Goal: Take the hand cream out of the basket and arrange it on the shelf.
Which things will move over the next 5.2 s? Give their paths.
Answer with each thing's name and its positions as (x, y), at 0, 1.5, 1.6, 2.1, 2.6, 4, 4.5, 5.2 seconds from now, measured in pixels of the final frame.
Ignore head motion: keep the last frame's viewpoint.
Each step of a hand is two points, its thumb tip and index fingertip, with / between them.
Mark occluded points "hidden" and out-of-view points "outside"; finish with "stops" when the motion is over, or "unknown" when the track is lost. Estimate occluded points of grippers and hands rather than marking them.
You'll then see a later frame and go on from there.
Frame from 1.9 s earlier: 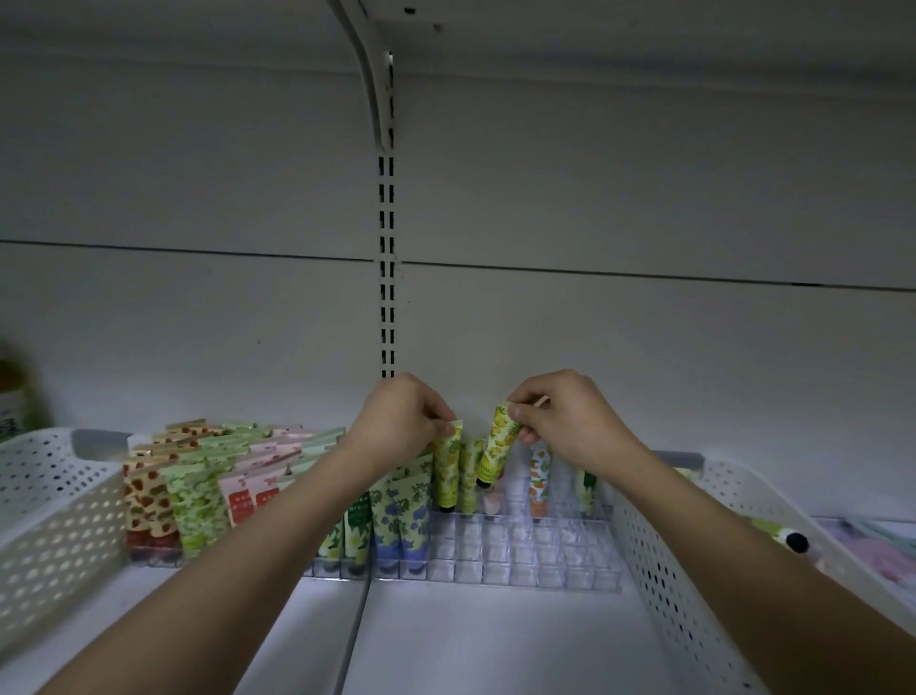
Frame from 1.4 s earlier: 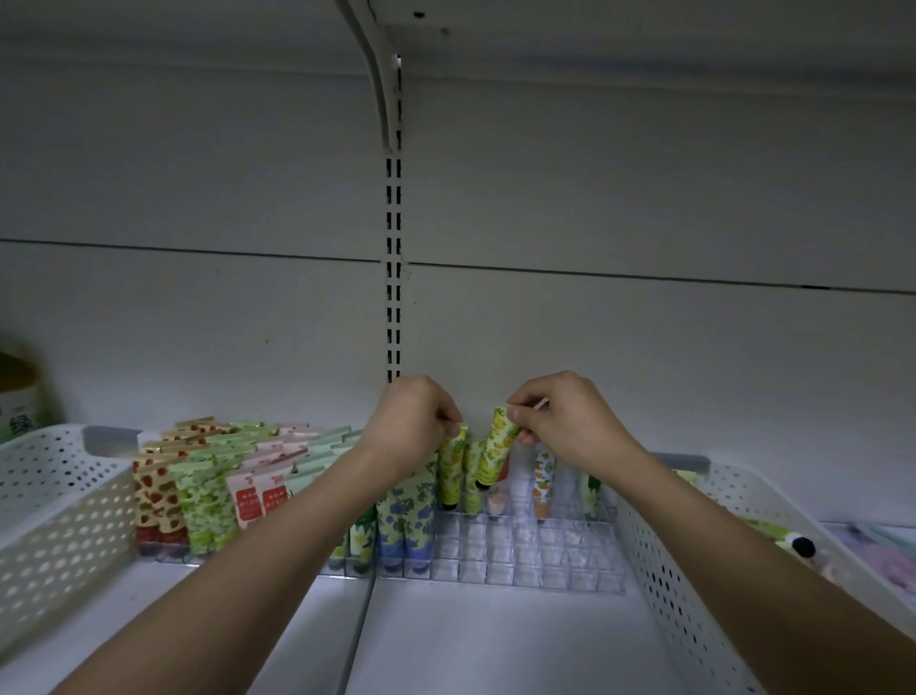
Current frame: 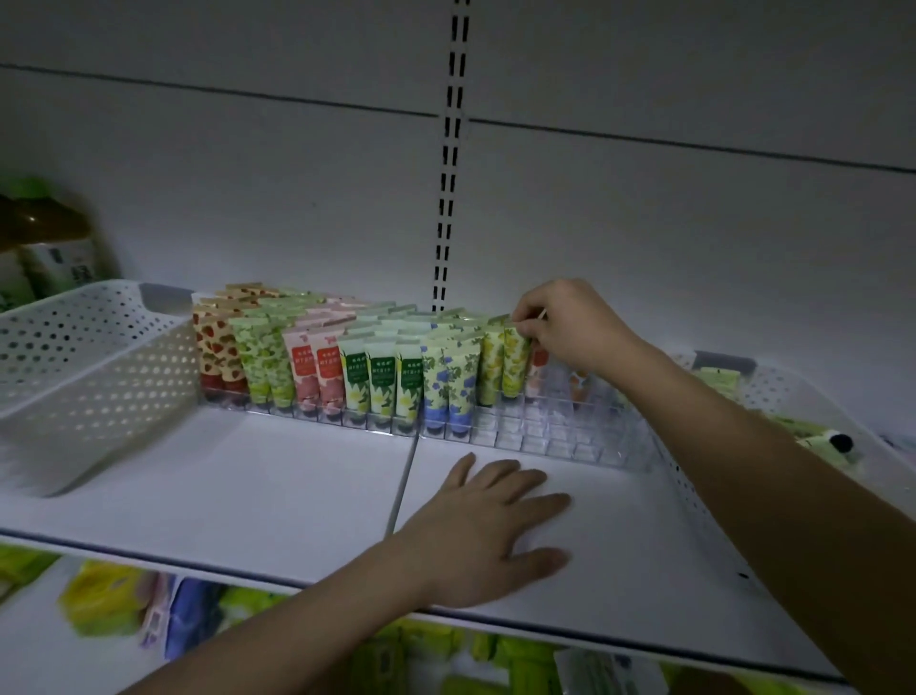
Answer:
yellow floral hand cream tube: hidden hidden hidden (750, 382) (726, 343) (496, 337) (493, 359) (491, 376)
yellow floral hand cream tube: hidden (857, 488) (857, 488) (862, 509) (811, 409) (534, 336) (550, 350) (549, 353)
left hand: (561, 552)/(569, 486) (737, 397)/(740, 367) (729, 394)/(742, 363) (770, 372)/(772, 326) (735, 318)/(769, 295) (501, 295)/(496, 290) (509, 320)/(509, 316) (501, 339)/(510, 334)
right hand: (522, 323)/(517, 326) (835, 419)/(830, 410) (831, 427)/(824, 414) (799, 473)/(795, 437) (814, 376)/(793, 362) (543, 307)/(543, 297) (559, 325)/(564, 313) (560, 327)/(565, 317)

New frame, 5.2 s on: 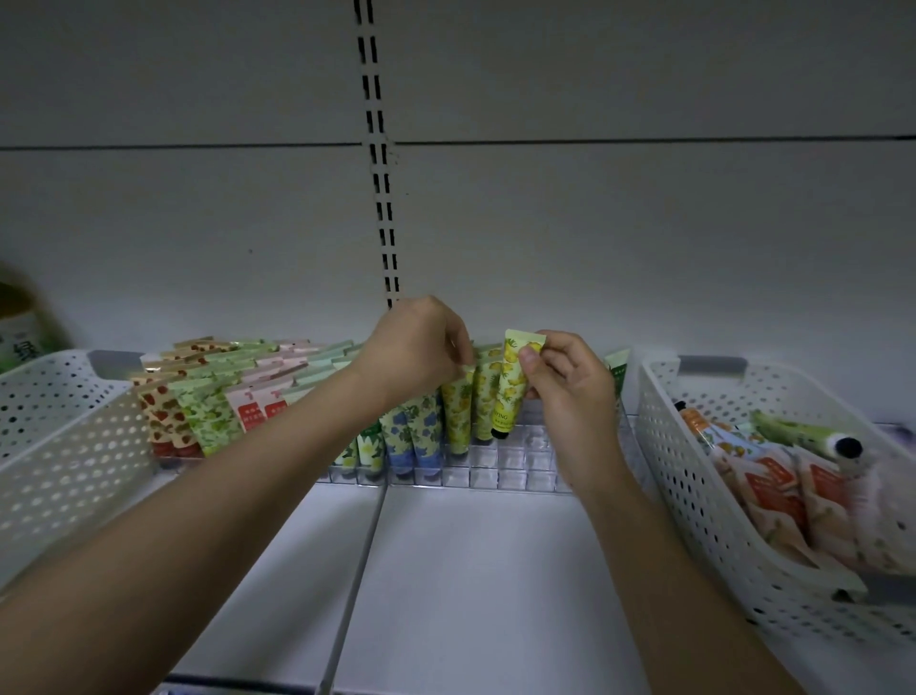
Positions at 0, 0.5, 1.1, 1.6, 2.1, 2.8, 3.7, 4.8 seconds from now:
yellow floral hand cream tube: (511, 383) (509, 378) (484, 402) (481, 414) (482, 411) stops
yellow floral hand cream tube: (806, 436) (806, 436) (806, 436) (806, 436) (806, 436) (800, 436) (677, 320) (721, 310)
left hand: (461, 371)/(470, 364) (487, 419)/(503, 417) (514, 585)/(525, 527) (510, 582)/(523, 529) (578, 400)/(606, 394) (709, 368)/(737, 365) (686, 288)/(653, 277) (585, 262)/(606, 265)
right hand: (522, 352)/(526, 341) (516, 355)/(519, 344) (495, 376)/(495, 358) (488, 395)/(484, 373) (585, 308)/(577, 291) (837, 434)/(810, 427) (717, 370)/(721, 343) (711, 292)/(682, 306)

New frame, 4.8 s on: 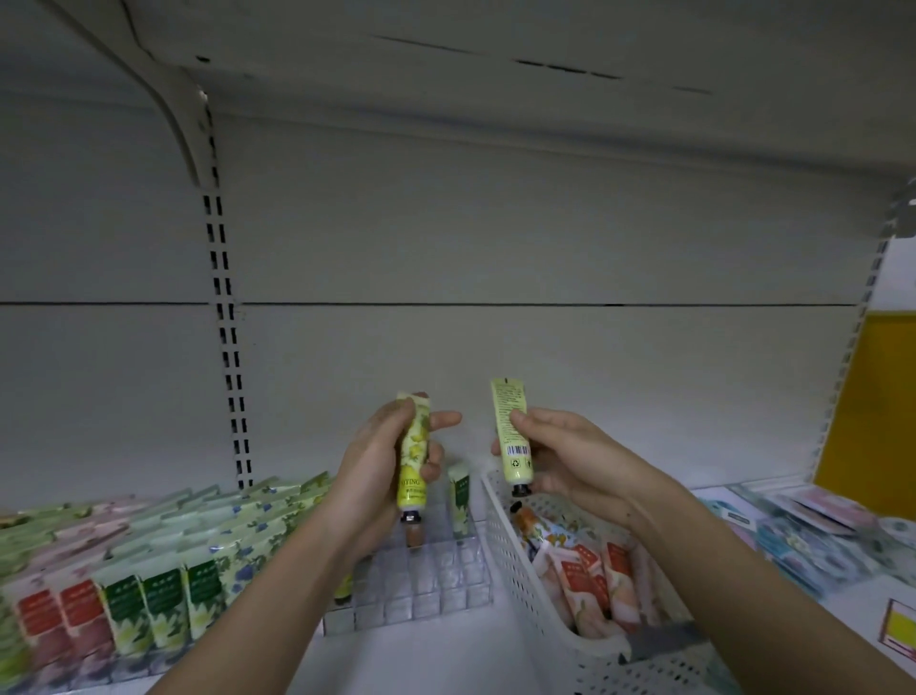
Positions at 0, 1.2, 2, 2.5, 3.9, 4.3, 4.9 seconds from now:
yellow floral hand cream tube: (414, 457) (282, 542) (290, 572) (300, 574) stops
yellow floral hand cream tube: (512, 434) (351, 491) (349, 527) (343, 550) (335, 568) stops
left hand: (412, 402)/(432, 401) (258, 514)/(262, 496) (274, 543)/(266, 523) (295, 560)/(281, 525) (314, 515)/(307, 484) (481, 452)/(470, 458) (588, 556)/(568, 548)
right hand: (505, 419)/(489, 432) (345, 456)/(334, 458) (353, 494)/(351, 496) (352, 513)/(350, 495) (379, 470)/(360, 469) (532, 414)/(517, 418) (610, 504)/(592, 497)

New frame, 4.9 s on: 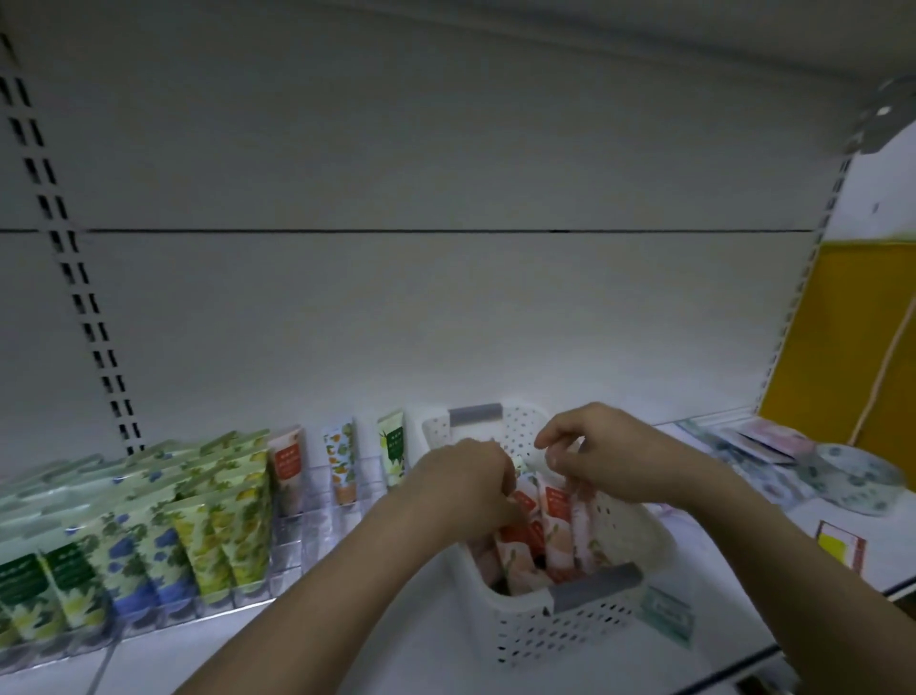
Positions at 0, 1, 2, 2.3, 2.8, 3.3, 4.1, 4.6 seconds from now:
peach hand cream tube: (515, 542) (461, 447) (205, 416) (197, 417) (211, 413) (222, 411) (277, 465) (282, 474)
peach hand cream tube: (557, 522) (537, 516) (307, 430) (300, 440) (303, 443) (310, 469) (317, 474) (317, 474)
left hand: (524, 503)/(506, 495) (454, 404)/(459, 400) (194, 363)/(203, 367) (183, 366)/(193, 369) (200, 363)/(209, 364) (217, 360)/(222, 363) (279, 404)/(273, 405) (279, 419)/(282, 417)
right hand: (549, 447)/(532, 440) (515, 468)/(512, 482) (329, 385)/(320, 389) (307, 396)/(300, 396) (307, 397)/(303, 400) (306, 432)/(303, 429) (246, 674)/(263, 644) outside/(262, 660)

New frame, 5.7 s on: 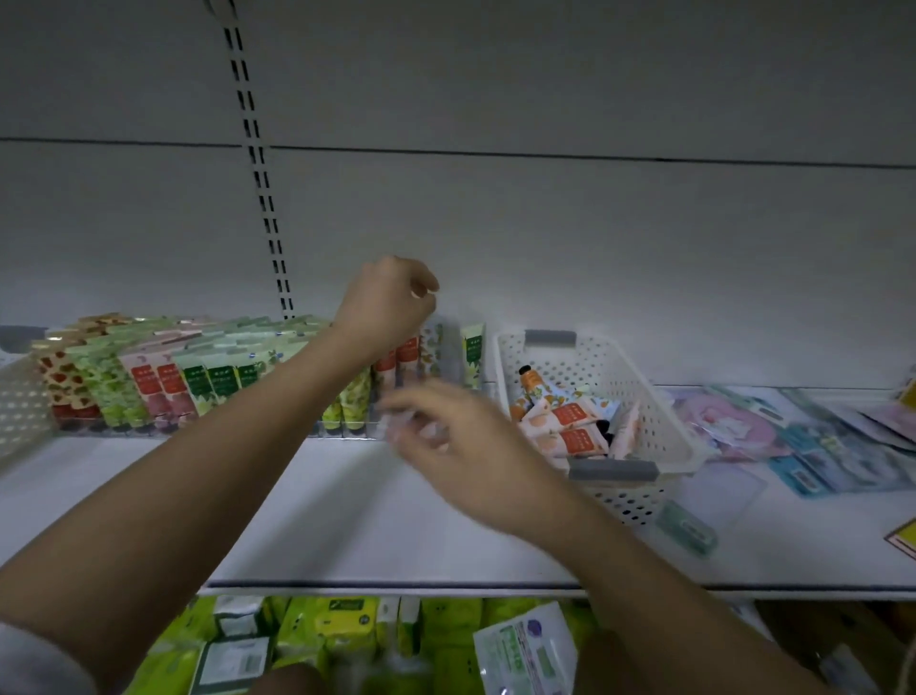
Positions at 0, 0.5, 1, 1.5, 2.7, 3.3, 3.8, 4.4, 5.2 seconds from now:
peach hand cream tube: (558, 418) (579, 413) (580, 407) (535, 332) (366, 295) (350, 311) (356, 329) (378, 352) (381, 381)
peach hand cream tube: (571, 443) (571, 443) (571, 443) (554, 443) (468, 321) (403, 347) (403, 364) stops
left hand: (424, 293)/(433, 285) (575, 405)/(574, 385) (571, 406)/(556, 401) (548, 319)/(531, 313) (361, 279)/(352, 260) (341, 285)/(344, 276) (348, 297)/(350, 288) (372, 317)/(375, 309) (378, 341)/(381, 337)
right hand: (388, 427)/(370, 407) (622, 328)/(603, 328) (619, 330)/(600, 329) (559, 440)/(544, 422) (488, 304)/(484, 302) (411, 314)/(407, 319) (411, 333)/(406, 334) (347, 465)/(359, 445) (360, 514)/(364, 461)

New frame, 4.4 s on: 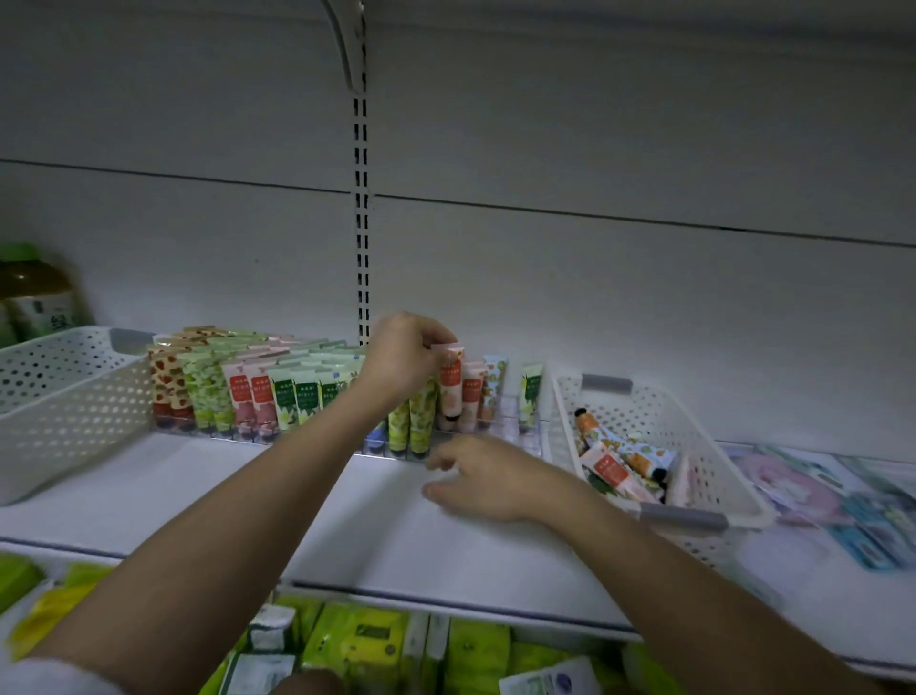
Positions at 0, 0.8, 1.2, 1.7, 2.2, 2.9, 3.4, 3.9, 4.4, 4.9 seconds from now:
peach hand cream tube: (451, 383) (447, 410) stops
peach hand cream tube: (615, 474) (615, 474) (615, 474) (615, 474) (633, 489) (627, 387) (584, 391) (519, 366) (439, 339) (429, 375)
peach hand cream tube: (678, 483) (678, 483) (678, 483) (678, 483) (678, 483) (677, 493) (639, 445) (610, 381) (528, 357) (519, 378)
left hand: (450, 350)/(452, 343) (449, 372)/(451, 369) (492, 348)/(490, 333) (631, 419)/(636, 395) (628, 474)/(616, 420) (626, 359)/(628, 353) (591, 356)/(596, 355) (517, 321)/(529, 330) (440, 307)/(443, 302) (431, 344)/(424, 339)
right hand: (421, 486)/(427, 469) (427, 535)/(427, 485) (458, 472)/(440, 437) (698, 393)/(680, 384) (694, 415)/(680, 404) (660, 445)/(675, 451) (624, 421)/(623, 428) (599, 341)/(587, 358) (536, 328)/(532, 322) (511, 322)/(516, 341)

